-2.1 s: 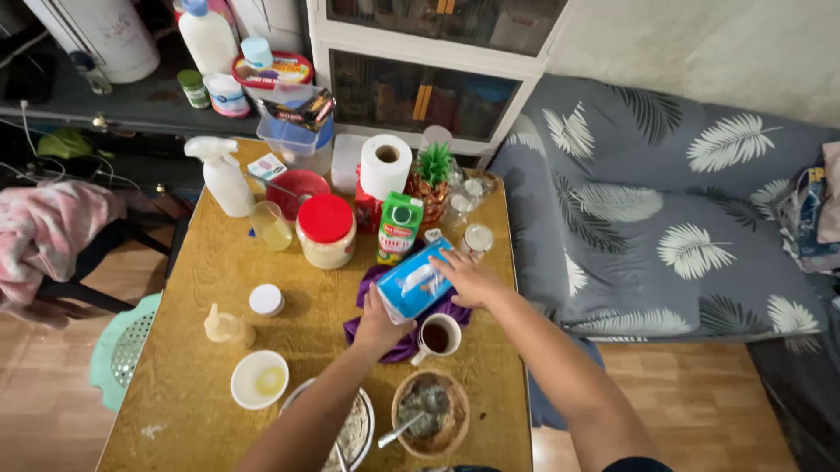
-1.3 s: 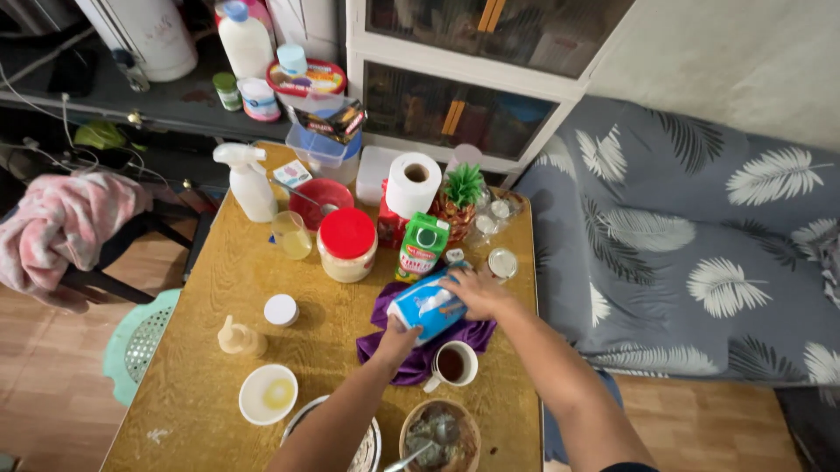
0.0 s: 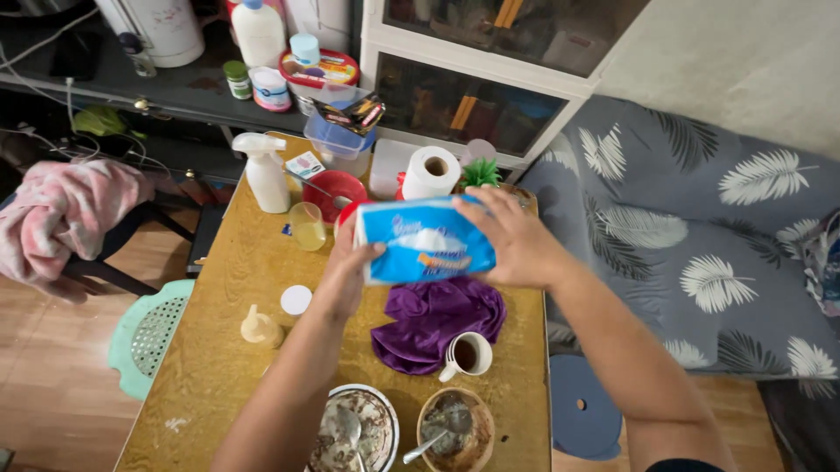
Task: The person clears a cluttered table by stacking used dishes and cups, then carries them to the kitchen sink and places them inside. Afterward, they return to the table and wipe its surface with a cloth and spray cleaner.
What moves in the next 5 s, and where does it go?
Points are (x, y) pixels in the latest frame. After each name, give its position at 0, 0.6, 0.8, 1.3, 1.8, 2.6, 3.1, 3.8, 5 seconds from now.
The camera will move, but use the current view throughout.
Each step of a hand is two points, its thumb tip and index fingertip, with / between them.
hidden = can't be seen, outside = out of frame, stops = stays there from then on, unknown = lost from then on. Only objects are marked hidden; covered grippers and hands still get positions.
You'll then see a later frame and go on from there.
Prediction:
blue tissue pack: (425, 241) (424, 125) (429, 100) (422, 124) (410, 143) stops
green juice carton: (436, 240) (436, 240) (436, 240) (436, 240) (436, 240) (436, 240) (429, 245) (430, 245) (570, 219)
left hand: (386, 245)/(365, 207) (372, 101)/(351, 98) (374, 132)/(350, 126) (392, 203)/(372, 189) (379, 221)/(360, 205) (381, 236)/(368, 223) (414, 260)/(393, 236) (417, 271)/(387, 241) (478, 297)/(458, 265)
right hand: (470, 272)/(453, 203) (458, 159)/(456, 111) (470, 131)/(459, 88) (457, 141)/(447, 106) (444, 160)/(433, 129) (445, 231)/(449, 190) (421, 264)/(435, 213) (418, 264)/(440, 212) (562, 227)/(592, 188)

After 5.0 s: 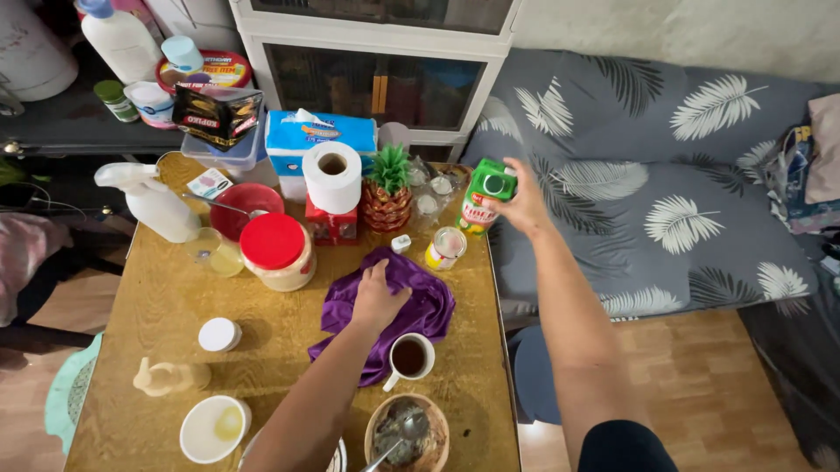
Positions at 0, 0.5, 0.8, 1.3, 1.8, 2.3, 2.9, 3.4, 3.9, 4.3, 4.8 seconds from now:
green juice carton: (486, 195) (462, 197) (461, 201) (458, 205) (453, 211) stops
purple satin cloth: (391, 308) (391, 308) (391, 308) (392, 307) (392, 310) (384, 303) (339, 232) (380, 274) (379, 277) (420, 283) (520, 268)
left hand: (410, 292)/(386, 262) (389, 297)/(365, 274) (399, 291)/(377, 266) (388, 302)/(367, 277) (364, 330)/(351, 314) (384, 315)/(372, 299) (328, 276)/(320, 254) (342, 263)/(341, 245) (364, 281)/(375, 266) (409, 281)/(401, 262) (387, 276)/(381, 273)
right hand: (482, 204)/(506, 157) (459, 208)/(473, 161) (460, 214)/(473, 165) (455, 222)/(468, 168) (465, 267)/(481, 247) (409, 303)/(403, 288) (361, 288)/(352, 250) (387, 280)/(383, 255) (354, 311)/(382, 258) (420, 304)/(435, 271) (524, 266)/(540, 252)

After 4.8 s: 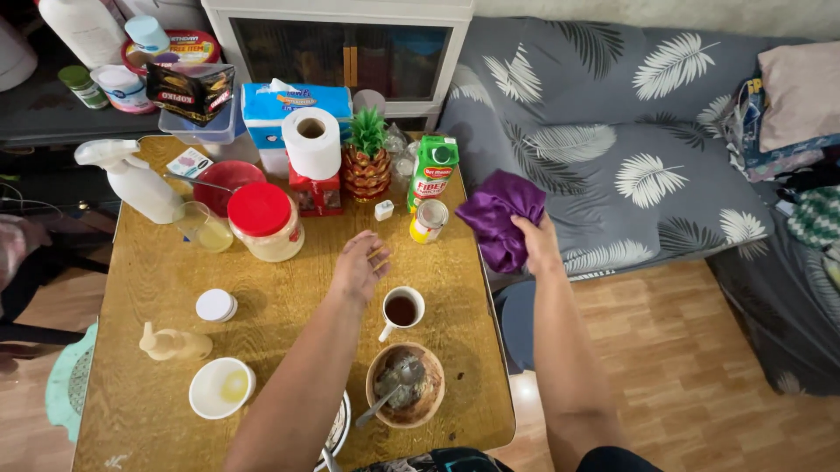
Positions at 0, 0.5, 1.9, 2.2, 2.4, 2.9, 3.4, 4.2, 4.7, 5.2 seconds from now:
purple satin cloth: (501, 218) (510, 149) (486, 133) stops
yellow tin can: (428, 220) (428, 220) (400, 223) (374, 218) (365, 214) stops
white mug with dark drink: (403, 308) (403, 308) (415, 310) (416, 311) (416, 312) (412, 306) (353, 260) (337, 248) (342, 238) (347, 241)
left hand: (375, 234)/(369, 234) (371, 237)/(370, 236) (413, 337)/(398, 341) (410, 336)/(399, 343) (406, 331)/(400, 338) (395, 319)/(389, 328) (349, 281)/(352, 294) (339, 263)/(347, 275) (340, 253)/(346, 261) (341, 256)/(349, 264)
right hand: (505, 214)/(519, 201) (515, 149)/(543, 151) (387, 234)/(415, 194) (366, 229)/(385, 186) (358, 226)/(374, 185) (354, 227)/(376, 186) (395, 221)/(416, 188) (412, 246)/(425, 221) (403, 248)/(414, 221) (393, 249)/(404, 222)

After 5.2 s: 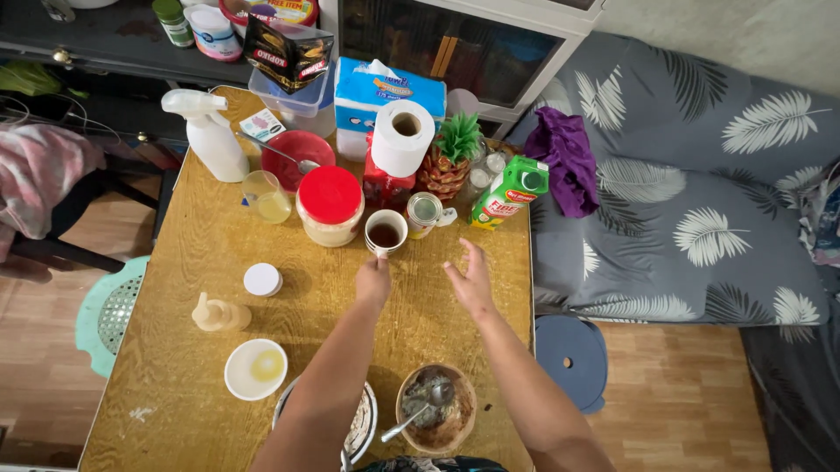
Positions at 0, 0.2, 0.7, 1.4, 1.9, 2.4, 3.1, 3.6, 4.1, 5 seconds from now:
white mug with dark drink: (385, 232) (386, 242) (383, 291) (381, 328) (388, 332) (363, 375) stops
beige squeeze bottle: (219, 315) (219, 315) (219, 315) (219, 315) (219, 315) (219, 315) (202, 340) (190, 330) (176, 325) (141, 294)
left hand: (383, 254)/(387, 263) (383, 264)/(384, 274) (362, 307)/(361, 314) (356, 333)/(351, 345) (364, 331)/(359, 316) (247, 353)/(221, 360) (237, 351)/(193, 322) (227, 338)/(182, 311) (205, 337)/(192, 303) (180, 308)/(165, 277)
right hand: (442, 264)/(459, 238) (441, 263)/(456, 237) (421, 278)/(426, 259) (400, 316)/(392, 300) (403, 317)/(397, 305) (347, 302)/(342, 278) (266, 312)/(269, 272) (248, 300)/(256, 255) (226, 258)/(249, 220) (225, 217)/(245, 174)

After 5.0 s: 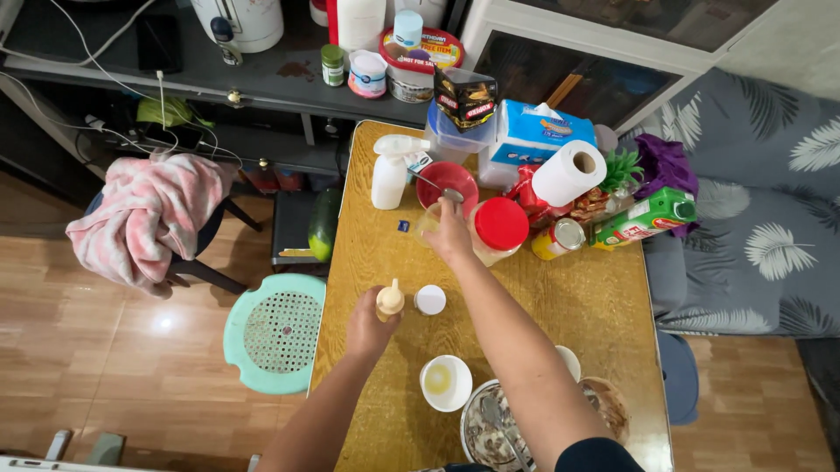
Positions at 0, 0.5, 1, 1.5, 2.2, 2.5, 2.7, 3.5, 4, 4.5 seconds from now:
beige squeeze bottle: (388, 303) (387, 291) (402, 281) (401, 278) (405, 282) (407, 292) stops
clear cup of yellow juice: (433, 223) (444, 255) (474, 328) (472, 360) (482, 375) stops
red bowl with spoon: (446, 187) (446, 187) (446, 187) (446, 187) (446, 187) (446, 187) (446, 187) (438, 214) (432, 214) (428, 222)
white spray bottle: (391, 172) (391, 172) (391, 172) (391, 172) (391, 172) (391, 172) (391, 172) (391, 172) (383, 189) (376, 178)
left hand: (402, 315)/(386, 288) (401, 302)/(384, 276) (416, 295)/(398, 268) (417, 294)/(397, 267) (417, 303)/(387, 266) (412, 309)/(385, 273) (399, 313)/(376, 283) (382, 255)/(378, 248) (405, 216)/(387, 217) (386, 194)/(365, 163)
right hand: (421, 235)/(438, 197) (442, 272)/(455, 233) (476, 350)/(485, 307) (478, 385)/(481, 343) (452, 261)/(451, 253) (431, 226)/(428, 234) (434, 221)/(429, 226) (438, 240)/(449, 236) (432, 240)/(443, 230) (432, 248)/(440, 239)

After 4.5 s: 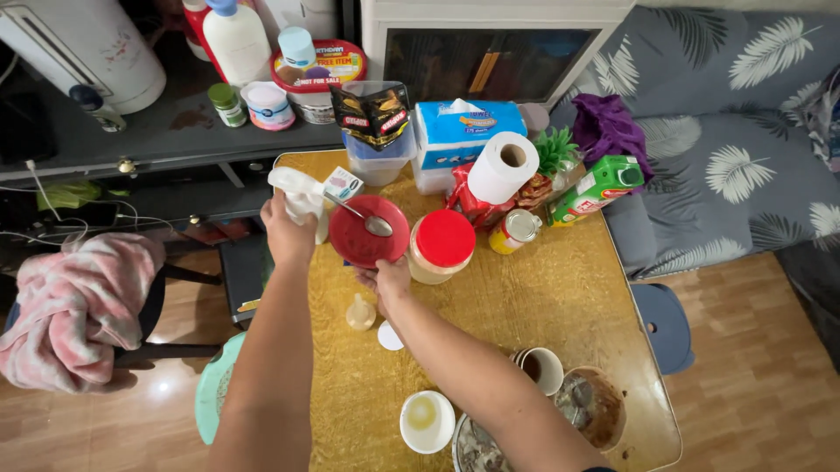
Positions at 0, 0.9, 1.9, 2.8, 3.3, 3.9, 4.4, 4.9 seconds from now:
red bowl with spoon: (369, 232) (385, 246) (469, 350) outside outside outside outside outside
white spray bottle: (301, 202) (314, 193) (356, 218) stops
dirty dark-rimmed white bowl with spoon: (483, 448) (483, 448) (483, 448) (483, 448) (483, 448) (483, 448) (491, 441) (517, 463)
left hand: (314, 217)/(282, 190) (310, 200)/(294, 177) (392, 335)/(400, 320) (434, 464)/(429, 425) outside/(391, 451) outside outside outside/(435, 465)
right hand: (378, 259)/(386, 246) (413, 275)/(418, 255) (500, 341)/(491, 316) (524, 456)/(502, 418) (590, 423)/(578, 403) outside/(542, 458) (530, 469)/(528, 469) outside

